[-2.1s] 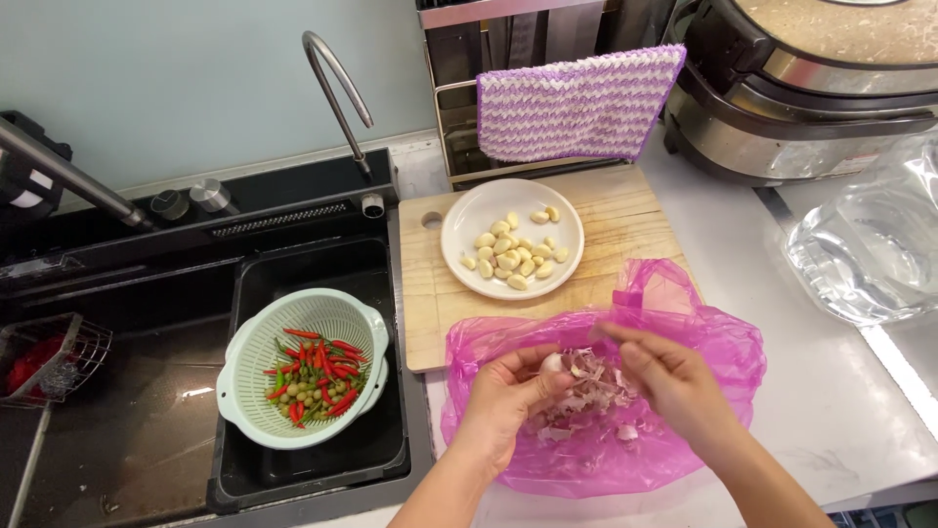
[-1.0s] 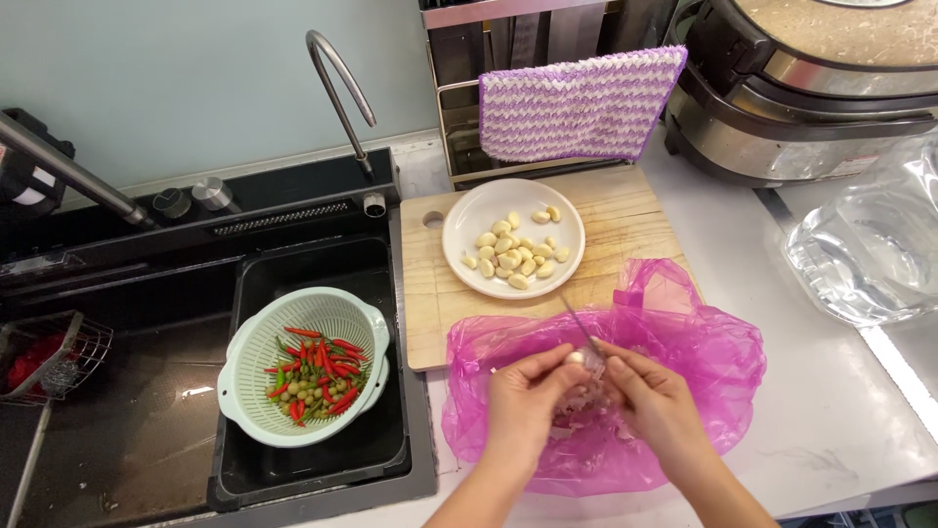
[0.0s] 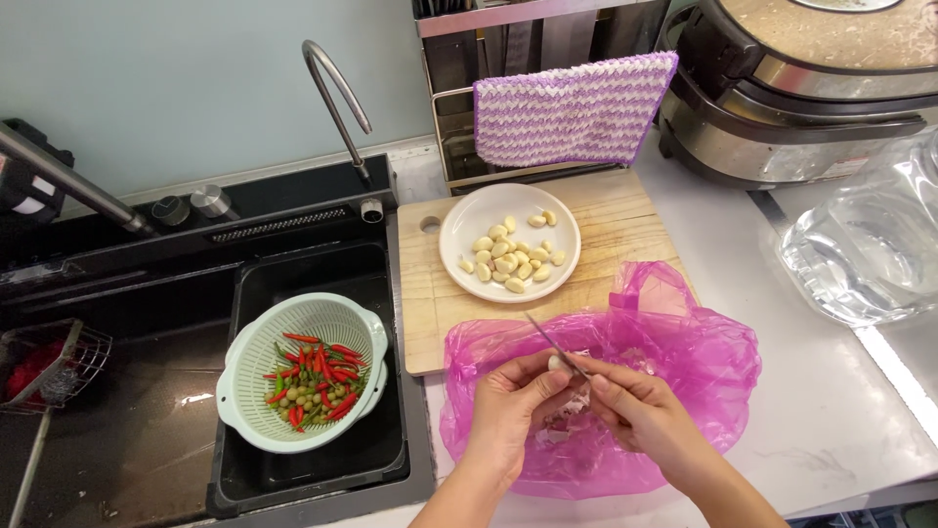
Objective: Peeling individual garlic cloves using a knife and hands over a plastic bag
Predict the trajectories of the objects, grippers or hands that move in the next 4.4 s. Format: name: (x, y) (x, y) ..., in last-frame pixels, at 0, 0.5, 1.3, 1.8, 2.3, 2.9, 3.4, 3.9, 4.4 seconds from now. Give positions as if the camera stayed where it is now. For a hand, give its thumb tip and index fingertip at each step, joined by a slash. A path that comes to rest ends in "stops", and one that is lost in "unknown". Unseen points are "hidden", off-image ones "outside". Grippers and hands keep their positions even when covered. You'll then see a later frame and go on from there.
small paring knife: (580, 371) (579, 376) (577, 372) (601, 347) (580, 375) (587, 374) (605, 352) (624, 352) (624, 357)
garlic clove: (557, 364) (556, 364) (557, 362) (550, 367) (553, 349) (557, 366) (558, 369) (516, 262) hidden
left hand: (566, 376)/(560, 356) (566, 377)/(558, 359) (564, 368)/(556, 355) (557, 372)/(555, 345) (557, 365)/(560, 357) (559, 369)/(562, 352) (569, 376)/(558, 341) (530, 272)/(523, 263) (542, 372)/(548, 377)
right hand: (598, 382)/(571, 354) (593, 382)/(562, 357) (595, 381)/(568, 356) (617, 361)/(597, 337) (587, 387)/(566, 351) (595, 381)/(575, 354) (619, 369)/(603, 338) (613, 361)/(610, 383) (591, 356)/(604, 383)

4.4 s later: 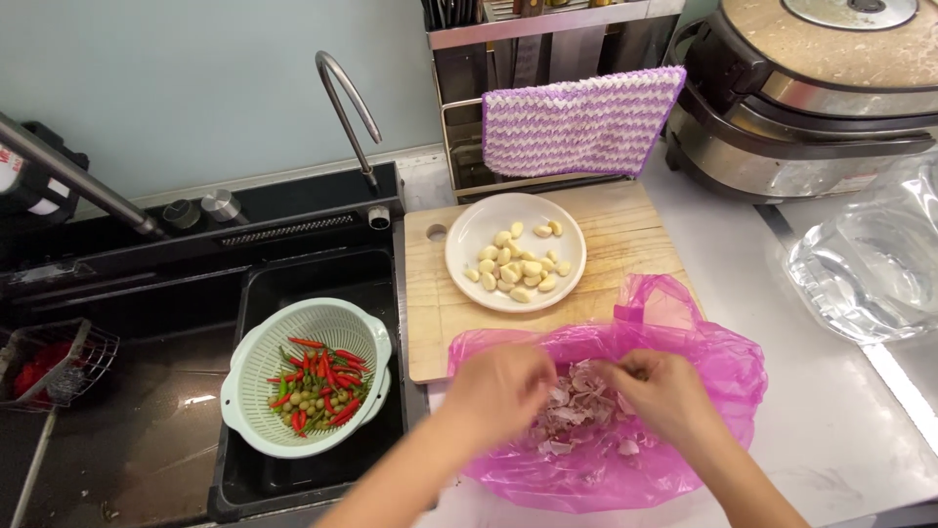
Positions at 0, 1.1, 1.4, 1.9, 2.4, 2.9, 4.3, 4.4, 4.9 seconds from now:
small paring knife: (627, 370) (607, 383) (633, 369) (624, 369) (607, 382) (572, 387) (575, 378) stops
garlic clove: hidden (562, 380) (586, 366) (581, 359) (564, 368) (549, 369) stops
left hand: (545, 383)/(551, 387) (554, 379)/(555, 386) (517, 379)/(520, 385) (573, 381)/(574, 348) (568, 378)/(557, 368) (547, 366)/(550, 369) (553, 377)/(549, 356) stops
right hand: (594, 367)/(607, 395) (562, 392)/(555, 379) (589, 374)/(589, 337) (588, 364)/(578, 355) (571, 385)/(564, 381) (572, 396)/(551, 355) (583, 383)/(558, 359) (579, 388)/(552, 359) (589, 385)/(560, 361)

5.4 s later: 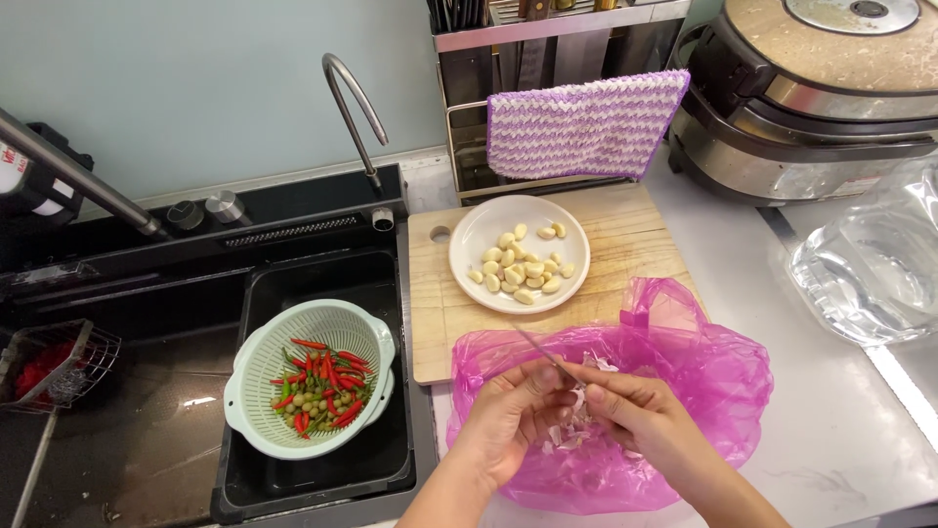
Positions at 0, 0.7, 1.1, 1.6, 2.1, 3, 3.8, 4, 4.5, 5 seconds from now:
small paring knife: (576, 381) (581, 386) (583, 385) (572, 389) (595, 376) (583, 384) (575, 382) (578, 383) (579, 378) (593, 378)

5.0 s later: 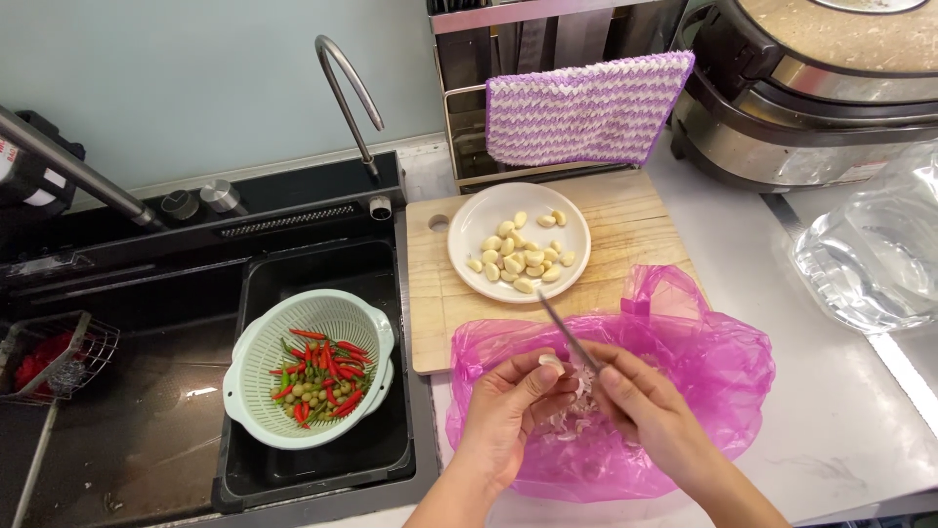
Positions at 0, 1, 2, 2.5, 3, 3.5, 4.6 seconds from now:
small paring knife: (594, 367) (577, 379) (600, 364) (586, 381) (584, 381) (598, 370) (623, 366)
garlic clove: (551, 364) (552, 365) (561, 376) (565, 376) (559, 369) (558, 369) (510, 265)
left hand: (556, 371)/(555, 359) (546, 367)/(560, 361) (565, 381)/(566, 369) (575, 390)/(563, 366) (570, 382)/(560, 356) (563, 381)/(554, 350) (512, 270)/(512, 261)
right hand: (606, 373)/(578, 346) (593, 393)/(559, 356) (608, 374)/(582, 346) (593, 393)/(569, 364) (592, 391)/(563, 361) (611, 385)/(579, 359) (601, 380)/(599, 380)

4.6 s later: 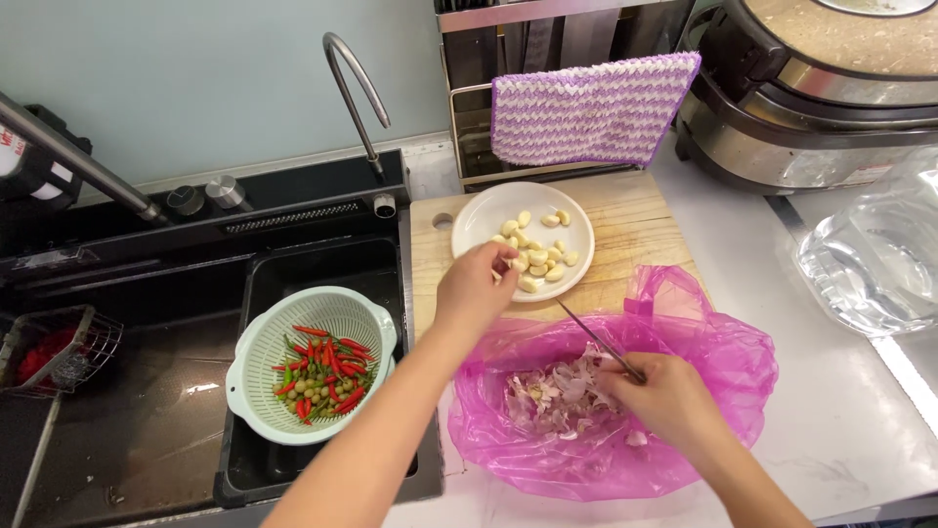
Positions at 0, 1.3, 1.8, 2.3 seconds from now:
small paring knife: (624, 365) (635, 337) (647, 341) (736, 296)
left hand: (515, 269)/(515, 260) (528, 397)/(549, 390) (548, 389)/(545, 368) (476, 407)/(428, 358)
right hand: (603, 380)/(601, 379) (620, 360)/(614, 359) (636, 354)/(620, 348) (691, 319)/(696, 308)

